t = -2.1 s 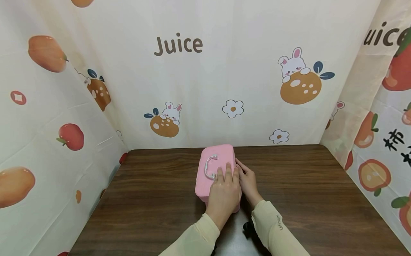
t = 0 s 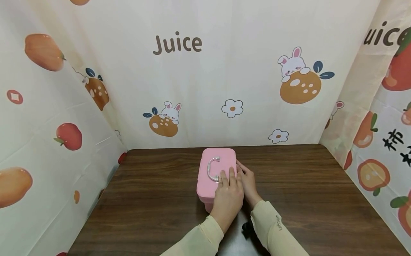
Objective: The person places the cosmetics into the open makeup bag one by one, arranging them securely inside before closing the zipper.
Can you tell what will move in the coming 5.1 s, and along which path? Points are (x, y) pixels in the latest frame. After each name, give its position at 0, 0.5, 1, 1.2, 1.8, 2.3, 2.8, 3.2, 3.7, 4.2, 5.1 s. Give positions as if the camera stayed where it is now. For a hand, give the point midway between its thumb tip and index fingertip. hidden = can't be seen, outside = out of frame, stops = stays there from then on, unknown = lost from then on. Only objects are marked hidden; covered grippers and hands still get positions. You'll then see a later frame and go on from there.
left hand: (240, 179) (240, 181) (240, 180) (241, 180) (241, 181) (240, 181) (241, 184) (215, 178) (203, 193) (204, 194) (200, 192)
right hand: (236, 163) (236, 163) (236, 163) (236, 163) (238, 160) (234, 150) stops

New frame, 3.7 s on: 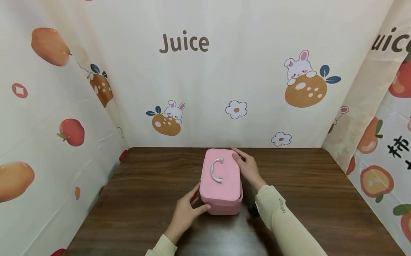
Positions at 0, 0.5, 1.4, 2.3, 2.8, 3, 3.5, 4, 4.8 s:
left hand: (205, 194) (206, 195) (203, 192) (198, 193) (198, 194) (198, 195) (198, 200) (202, 201) (202, 200)

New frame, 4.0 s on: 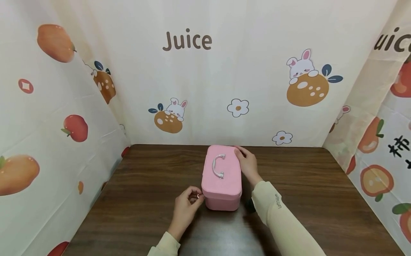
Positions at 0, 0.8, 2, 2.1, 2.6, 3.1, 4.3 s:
right hand: (236, 148) (239, 152) (241, 168) (241, 170) (237, 181) (235, 184) (233, 184)

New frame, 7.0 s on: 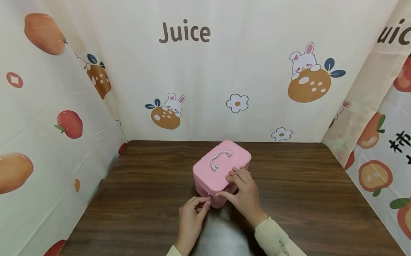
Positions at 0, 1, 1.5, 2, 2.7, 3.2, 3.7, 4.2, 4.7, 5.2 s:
left hand: (210, 203) (219, 205) (217, 205) (214, 203) (216, 197) (224, 194) (226, 195) (223, 194) (224, 194) (238, 196)
right hand: (222, 189) (219, 189) (233, 175) (235, 174) (230, 176) (229, 176) (235, 175) (242, 176) stops

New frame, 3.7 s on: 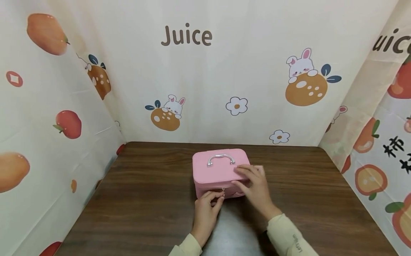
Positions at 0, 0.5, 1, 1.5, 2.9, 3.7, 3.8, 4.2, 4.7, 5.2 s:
pink makeup bag with silver handle: (221, 173) (221, 173) (221, 173) (221, 172) (223, 171) (227, 170) (227, 170) (227, 170) (230, 171) (230, 171)
left hand: (225, 197) (222, 196) (223, 196) (236, 198) (229, 199) (228, 205) (228, 205) (225, 204) stops
right hand: (234, 177) (241, 178) (239, 178) (239, 179) (239, 184) (227, 187) (228, 186) (242, 181) (237, 182) (237, 183)

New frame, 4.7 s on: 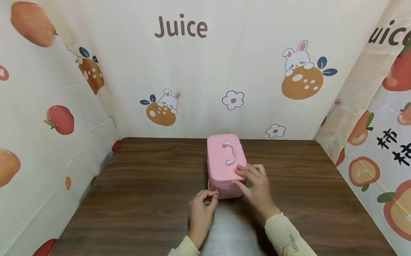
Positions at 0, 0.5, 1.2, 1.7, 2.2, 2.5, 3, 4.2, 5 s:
left hand: (218, 196) (220, 197) (234, 199) (235, 199) (222, 196) (220, 196) (224, 199) (223, 198) (220, 195)
right hand: (233, 177) (233, 178) (232, 178) (244, 175) (235, 180) (236, 180) (234, 180) (246, 173) (241, 176)

